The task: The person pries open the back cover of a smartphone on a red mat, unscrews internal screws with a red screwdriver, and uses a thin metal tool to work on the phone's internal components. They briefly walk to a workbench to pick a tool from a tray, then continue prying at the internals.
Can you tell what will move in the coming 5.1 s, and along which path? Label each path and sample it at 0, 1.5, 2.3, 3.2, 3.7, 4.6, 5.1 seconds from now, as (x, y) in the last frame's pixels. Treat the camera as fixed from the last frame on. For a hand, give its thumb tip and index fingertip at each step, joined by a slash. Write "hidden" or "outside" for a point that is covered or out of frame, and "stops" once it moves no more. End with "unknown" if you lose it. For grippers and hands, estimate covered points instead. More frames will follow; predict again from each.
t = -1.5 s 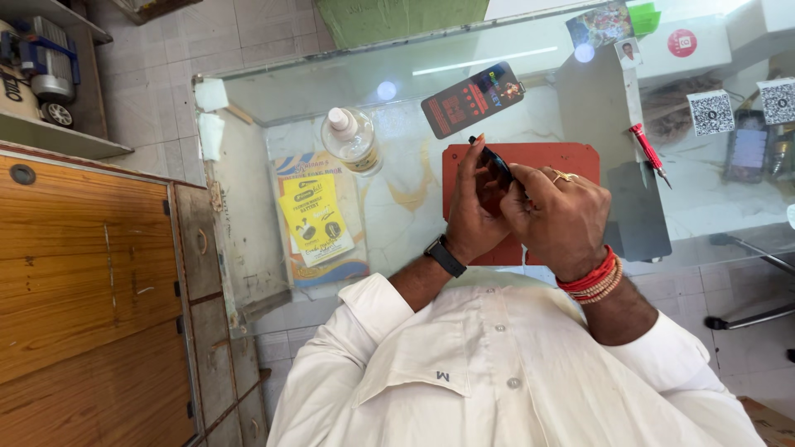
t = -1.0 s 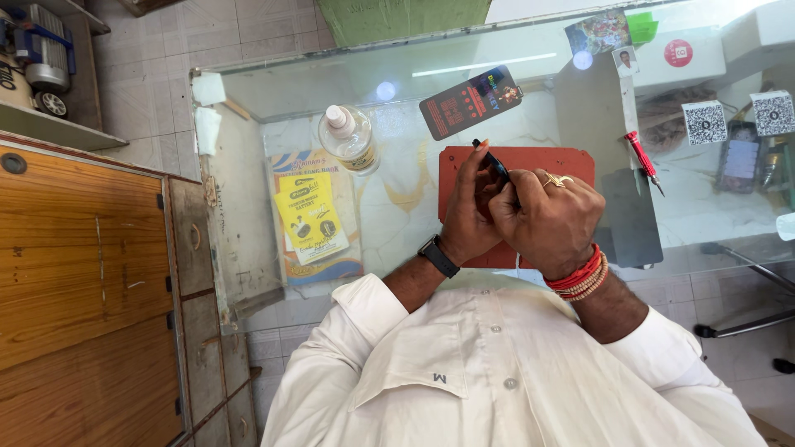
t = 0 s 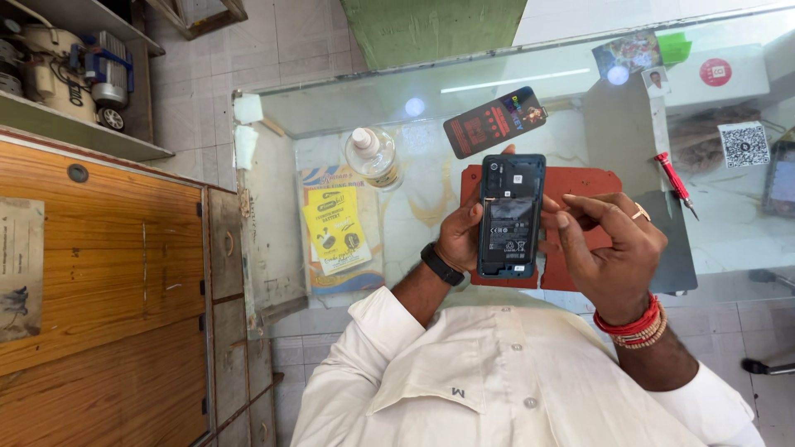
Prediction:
dark blue smartphone without back cover: (511, 216) (540, 214) (554, 223) (542, 235) (539, 240) (556, 256) (554, 252)
left hand: (476, 203)/(512, 147) (513, 192)/(559, 176) (543, 209)/(549, 186) (516, 236)/(516, 182) (500, 225)/(514, 197) (507, 259)/(519, 224) (505, 250)/(517, 219)
right hand: (561, 208)/(570, 195) (591, 225)/(588, 219) (561, 256)/(561, 219) (542, 274)/(557, 228) (543, 278)/(554, 233) (564, 288)/(572, 250) (558, 282)/(571, 247)

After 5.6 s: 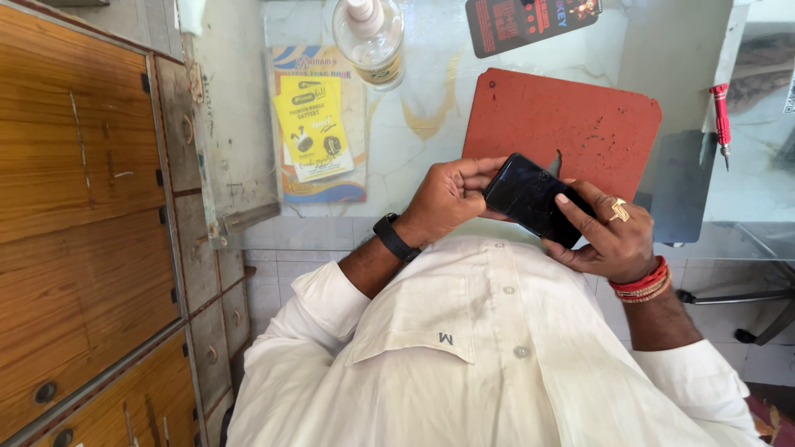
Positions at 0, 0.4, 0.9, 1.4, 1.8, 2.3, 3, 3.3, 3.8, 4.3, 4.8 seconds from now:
dark blue smartphone without back cover: (538, 201) (531, 205) (534, 217) (537, 222) (538, 228) (537, 227) (530, 223) (522, 227) (520, 230) (517, 234) (547, 207)
left hand: (485, 200)/(513, 158) (485, 213)/(508, 164) (488, 213)/(500, 190) (487, 212)/(497, 197) (485, 214)/(489, 209) (481, 220)/(489, 216) (480, 221)/(490, 212) (481, 228)/(495, 220) (480, 223)/(503, 222) (485, 225)/(492, 226) (509, 186)/(526, 169)
right hand: (541, 232)/(559, 196) (547, 230)/(551, 197) (552, 234)/(551, 206) (558, 237)/(558, 210) (562, 242)/(559, 216) (572, 231)/(559, 211) (578, 220)/(553, 207) (570, 226)/(543, 210) (568, 232)/(537, 215) (564, 238)/(534, 219) (576, 222)/(563, 192)

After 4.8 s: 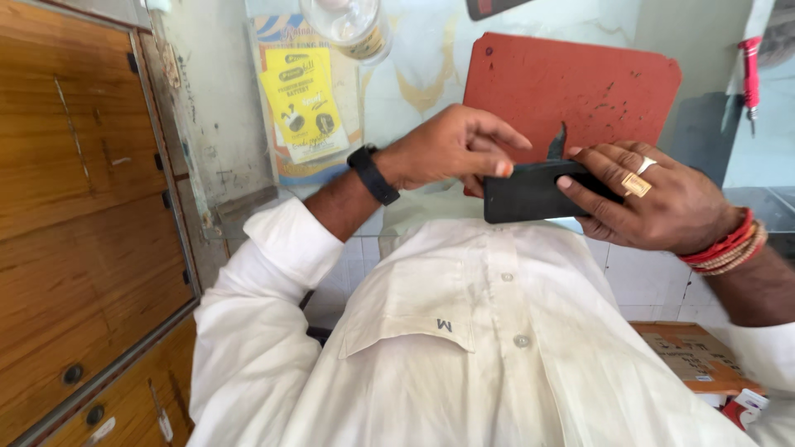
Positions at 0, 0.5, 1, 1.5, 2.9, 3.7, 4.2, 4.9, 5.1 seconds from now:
dark blue smartphone without back cover: (543, 191) (543, 153) (537, 170) (569, 150) (552, 179) (553, 180) (529, 196) (540, 193) (538, 190)
left hand: (502, 170)/(522, 149) (536, 168)/(523, 74) (527, 167)/(520, 82) (509, 116)/(527, 70) (529, 92)/(585, 121) (545, 99)/(580, 136) (506, 98)/(543, 105) (522, 111)/(558, 144) (527, 103)/(565, 136)
right hand: (575, 206)/(561, 175) (557, 196)/(562, 147) (564, 195)/(560, 156) (626, 172)/(565, 158) (566, 161)/(587, 143) (605, 124)/(620, 132) (584, 144)/(596, 146) (562, 175)/(590, 147) (550, 175)/(577, 159)

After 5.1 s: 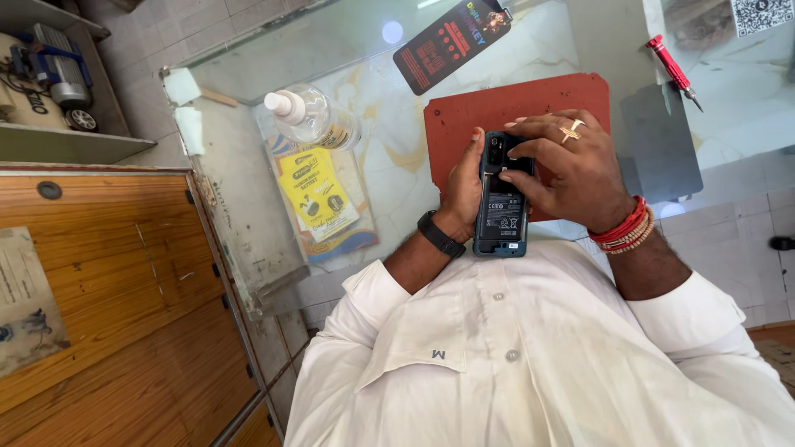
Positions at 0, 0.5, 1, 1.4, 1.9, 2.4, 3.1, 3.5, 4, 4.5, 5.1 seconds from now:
dark blue smartphone without back cover: (504, 194) (506, 198) (501, 197) (503, 202) (506, 192) (507, 197) (504, 199) (503, 200) (506, 199) (507, 201) (495, 173)
red screwdriver: (673, 70) (673, 70) (673, 70) (673, 64) (626, 125) (550, 172) (535, 206) (542, 202) (566, 208) (547, 209) (613, 141)
left hand: (473, 125)/(520, 142) (472, 131)/(520, 140) (462, 129)/(543, 135) (465, 130)/(551, 140) (470, 123)/(540, 118) (482, 129)/(536, 128) (482, 131)/(534, 135) (482, 133)/(537, 135) (484, 128)/(539, 131) (485, 132)/(538, 136) (452, 116)/(514, 99)
right hand: (504, 177)/(519, 157) (511, 173)/(517, 167) (621, 122)/(621, 111) (667, 86)/(681, 60) (608, 130)/(632, 112) (522, 172)/(547, 158) (510, 195)/(511, 194) (513, 186)/(521, 187) (528, 196)/(545, 192) (520, 208)/(538, 203) (583, 136)/(570, 132)

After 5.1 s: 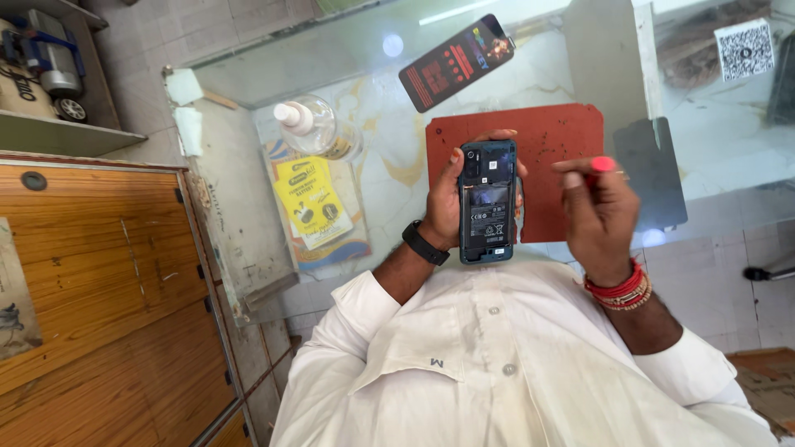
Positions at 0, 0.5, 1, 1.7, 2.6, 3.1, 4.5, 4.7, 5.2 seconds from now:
dark blue smartphone without back cover: (488, 201) (484, 211) (492, 217) (494, 218) (484, 209) stops
red screwdriver: (594, 180) (553, 192) (563, 185) (556, 181) (578, 192) (636, 133) (502, 168) (502, 167) (501, 161)
small black camera cover piece: hidden hidden hidden (479, 202) (521, 198) (576, 151) (565, 145) stops
left hand: (452, 148)/(509, 136) (439, 163)/(502, 143) (452, 166)/(510, 152) (453, 164)/(515, 154) (439, 160)/(502, 142) (443, 154)/(510, 141) (453, 150)/(508, 148) (454, 149)/(510, 145) (455, 152)/(507, 152)
right hand: (568, 173)/(557, 169) (516, 187)/(511, 176) (520, 188)/(520, 190) (523, 182)/(526, 194) (529, 202)/(542, 193) (594, 139)/(617, 130) (490, 170)/(504, 139) (496, 165)/(504, 134) (486, 168)/(492, 140)

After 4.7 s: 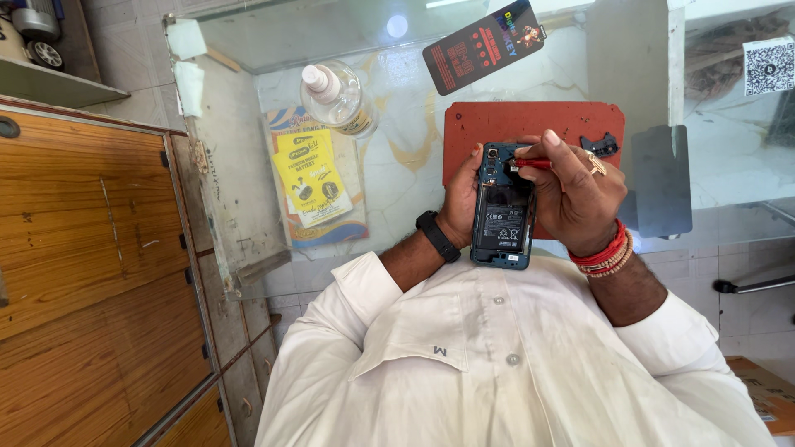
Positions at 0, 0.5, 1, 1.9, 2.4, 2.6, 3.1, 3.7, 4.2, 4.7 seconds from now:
dark blue smartphone without back cover: (503, 206) (502, 208) (505, 209) (505, 212) (504, 209) (505, 208) (504, 208) (487, 187) (491, 185) (506, 192)
red screwdriver: (534, 163) (534, 156) (534, 150) (518, 159) (521, 153) (523, 150) (531, 148) (637, 126) (626, 134) (556, 156)
left hand: (476, 139)/(534, 141) (477, 142)/(529, 148) (478, 141)/(528, 153) (478, 145)/(526, 162) (479, 141)/(528, 157) (477, 143)/(527, 146) (477, 145)/(528, 143) (448, 130)/(512, 118) (452, 126)/(512, 115) (471, 129)/(532, 129)
right hand: (526, 160)/(544, 129) (514, 162)/(529, 134) (533, 148)/(525, 126) (522, 156)/(513, 138) (506, 164)/(513, 134) (523, 160)/(524, 123) (524, 154)/(530, 120) (619, 129)/(643, 111) (618, 130)/(629, 124) (541, 160)/(572, 125)

